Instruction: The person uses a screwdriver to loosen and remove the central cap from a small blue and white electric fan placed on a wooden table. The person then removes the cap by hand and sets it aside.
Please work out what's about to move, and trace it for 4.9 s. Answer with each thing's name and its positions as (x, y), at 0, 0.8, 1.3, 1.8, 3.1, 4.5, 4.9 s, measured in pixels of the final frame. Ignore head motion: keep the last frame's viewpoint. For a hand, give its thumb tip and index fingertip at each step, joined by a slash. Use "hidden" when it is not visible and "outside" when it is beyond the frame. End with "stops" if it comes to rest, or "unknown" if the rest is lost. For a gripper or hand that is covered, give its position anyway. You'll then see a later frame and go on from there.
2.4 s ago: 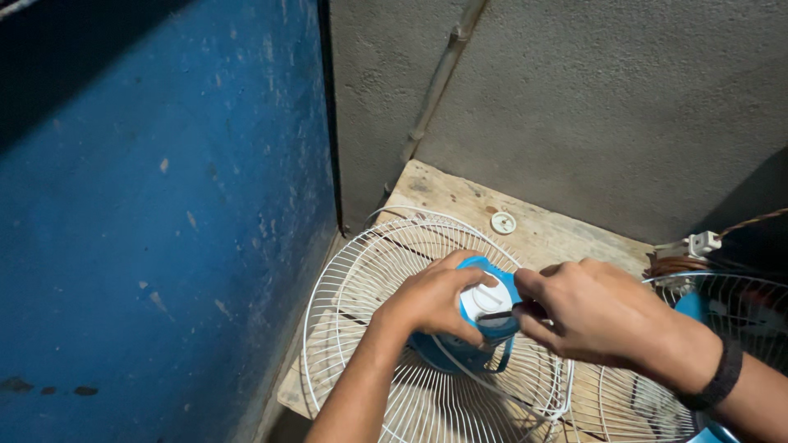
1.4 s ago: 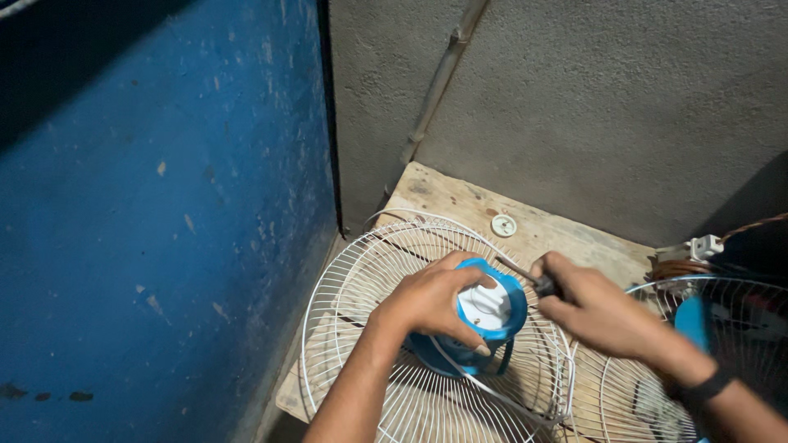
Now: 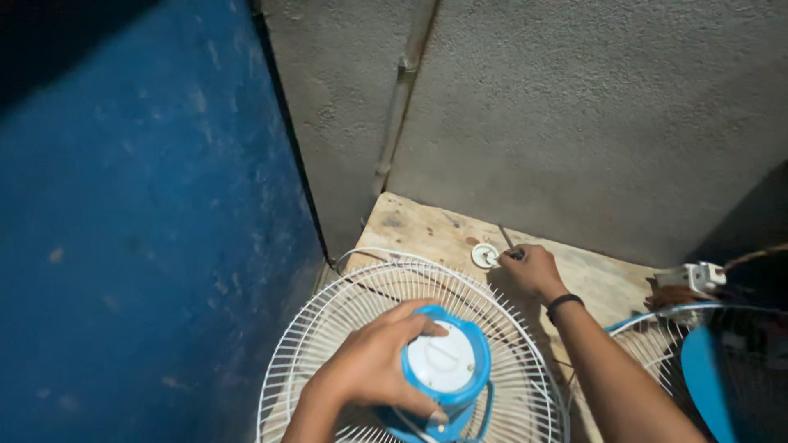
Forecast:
black-handled screwdriver: (513, 249) (519, 294) (481, 363) (488, 355) (490, 375) (493, 313) (495, 318)
white round fan cap: (441, 358) (449, 359) (448, 370) (456, 364) (450, 356) (458, 355) (459, 345)
left hand: (434, 418)/(438, 333) (442, 420)/(450, 335) (446, 425)/(453, 359) (455, 388)/(474, 351) (448, 391)/(474, 365) (458, 400)/(474, 333) (461, 383)/(475, 309)
right hand: (500, 258)/(508, 258) (492, 310)/(492, 314) (477, 387)/(489, 373) (490, 379)/(501, 367) (482, 392)/(483, 370) (487, 351)/(495, 332) (486, 350)/(500, 323)

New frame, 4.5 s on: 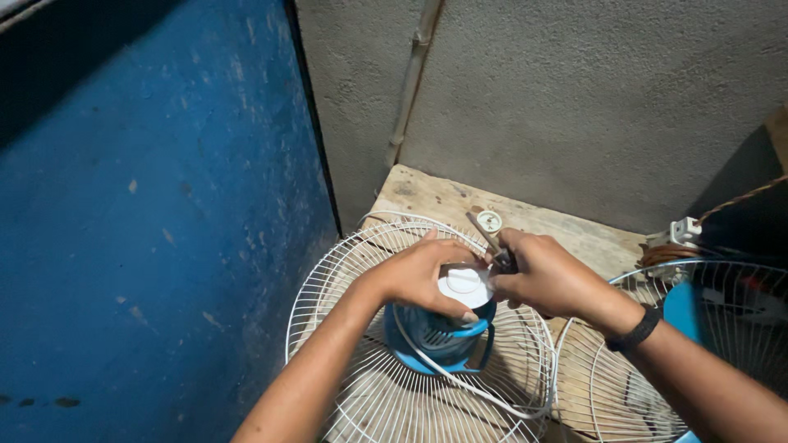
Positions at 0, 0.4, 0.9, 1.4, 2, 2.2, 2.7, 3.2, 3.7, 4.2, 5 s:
black-handled screwdriver: (496, 249) (498, 251) (504, 258) (503, 248) (498, 261) (499, 251) (496, 271) (504, 258) (503, 260) (526, 226) (520, 210)
left hand: (464, 323)/(479, 271) (466, 306)/(481, 248) (459, 304)/(482, 262) (460, 306)/(477, 264) (457, 314)/(477, 271) (459, 312)/(475, 272) (454, 313)/(475, 279) (456, 315)/(472, 281) (456, 315)/(470, 283) (456, 296)/(483, 258) (502, 220)/(508, 224)
right hand: (491, 281)/(499, 267) (490, 278)/(503, 255) (497, 285)/(498, 267) (485, 276)/(494, 274) (495, 285)/(484, 268) (485, 280)/(491, 266) (490, 294)/(496, 278) (484, 287)/(486, 273) (487, 288)/(493, 277) (506, 245)/(510, 238) (508, 216)/(513, 215)

